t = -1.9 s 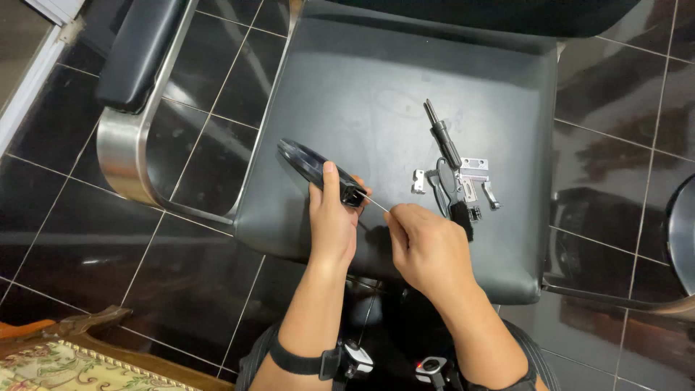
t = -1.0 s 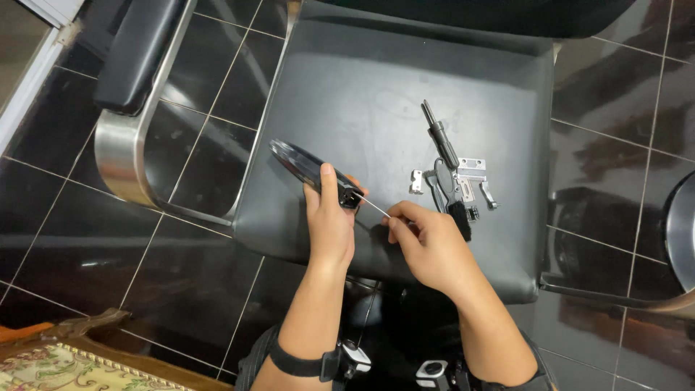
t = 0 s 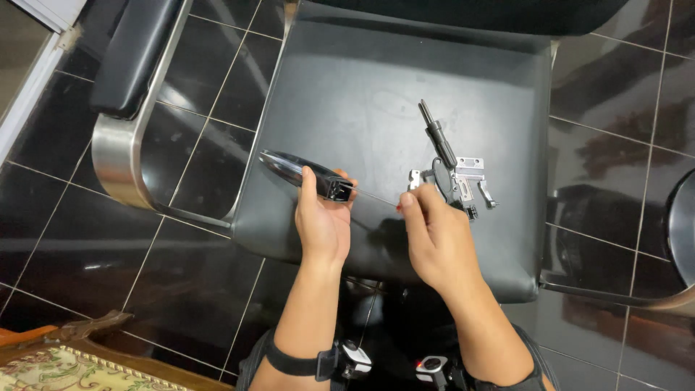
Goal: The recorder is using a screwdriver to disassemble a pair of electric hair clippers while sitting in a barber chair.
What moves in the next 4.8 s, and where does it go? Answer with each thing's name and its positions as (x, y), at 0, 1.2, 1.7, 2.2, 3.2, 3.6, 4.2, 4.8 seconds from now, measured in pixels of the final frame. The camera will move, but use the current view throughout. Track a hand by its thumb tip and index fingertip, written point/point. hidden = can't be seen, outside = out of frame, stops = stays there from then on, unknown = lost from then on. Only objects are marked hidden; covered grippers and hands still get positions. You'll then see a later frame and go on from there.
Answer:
right hand: (406, 197)/(406, 207) (401, 200)/(406, 208) (395, 205)/(403, 198) (398, 200)/(407, 202) (398, 204)/(401, 195) (397, 207)/(404, 185) (398, 206)/(403, 195) (404, 202)/(409, 192)

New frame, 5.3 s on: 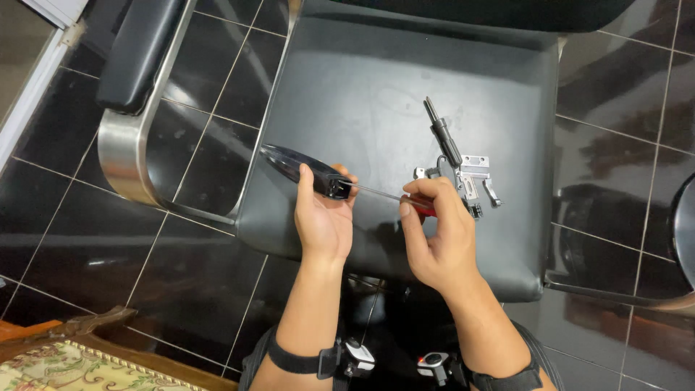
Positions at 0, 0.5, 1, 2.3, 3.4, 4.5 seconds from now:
left hand: (300, 168)/(331, 166) (299, 168)/(330, 166) (300, 167)/(329, 166) (301, 168)/(329, 167) (302, 168)/(326, 165) (302, 164)/(312, 156)

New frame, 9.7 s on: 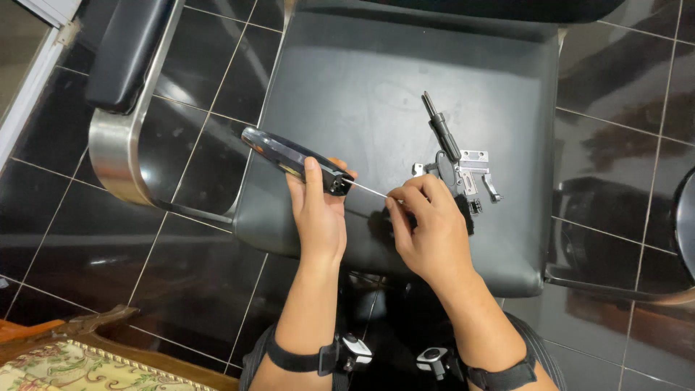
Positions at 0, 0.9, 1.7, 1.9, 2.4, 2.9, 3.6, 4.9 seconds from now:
black hair clipper body: (298, 161) (296, 159) (306, 154) (306, 153) (312, 153) (347, 155) (306, 160) (312, 158)
left hand: (308, 163)/(314, 154) (310, 162)/(312, 152) (336, 162)/(322, 151) (337, 161)/(321, 148) (347, 163)/(329, 151) (377, 176)/(356, 152) (300, 160)/(320, 145) (309, 161)/(323, 139)
right hand: (392, 200)/(393, 198) (386, 212)/(392, 205) (393, 214)/(398, 208) (392, 216)/(397, 210) (387, 215)/(392, 209) (397, 214)/(401, 208) (394, 207)/(397, 205) (390, 207)/(392, 201)

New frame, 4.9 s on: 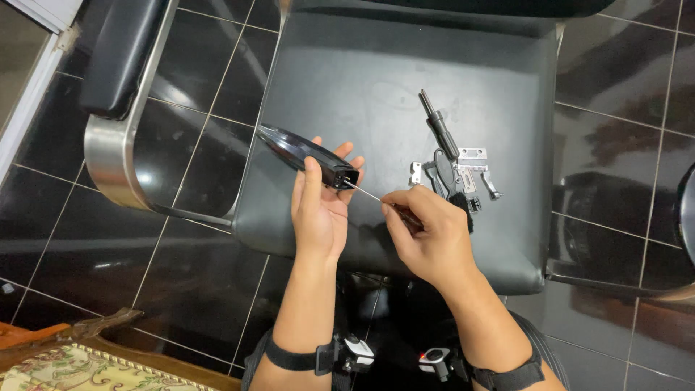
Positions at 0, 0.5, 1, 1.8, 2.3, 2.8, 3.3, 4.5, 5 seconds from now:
left hand: (306, 160)/(320, 139) (307, 159)/(320, 138) (312, 159)/(319, 139) (322, 160)/(328, 153) (323, 160)/(331, 156) (304, 161)/(328, 147) (291, 161)/(324, 144) (295, 161)/(326, 144) (290, 162)/(313, 144)
right hand: (386, 205)/(388, 199) (386, 206)/(388, 199) (387, 204)/(390, 199) (386, 208)/(390, 205) (387, 208)/(390, 209) (397, 201)/(406, 190) (412, 211)/(415, 197) (401, 209)/(403, 195) (413, 193)/(408, 200)

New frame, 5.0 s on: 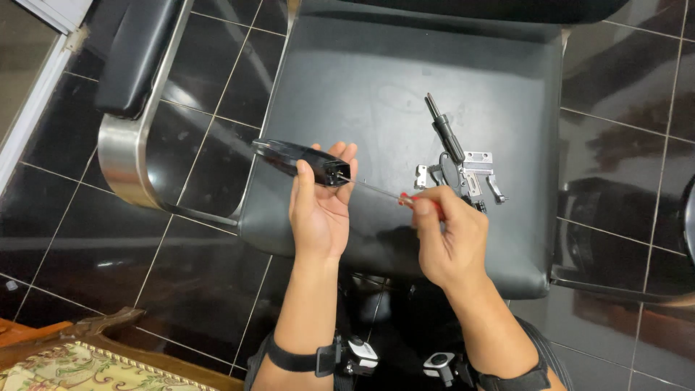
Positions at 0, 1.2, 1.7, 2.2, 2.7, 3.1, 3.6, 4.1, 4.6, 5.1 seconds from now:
left hand: (297, 163)/(320, 145) (304, 161)/(322, 153) (302, 161)/(324, 155) (306, 161)/(326, 154) (309, 162)/(326, 156) stops
right hand: (419, 196)/(414, 203) (401, 203)/(412, 198) (402, 209)/(404, 201) (415, 212)/(407, 221) (420, 192)/(422, 174) (413, 193)/(421, 181) (411, 198)/(419, 185) (410, 204)/(418, 206) (423, 205)/(427, 186) (414, 193)/(426, 184)

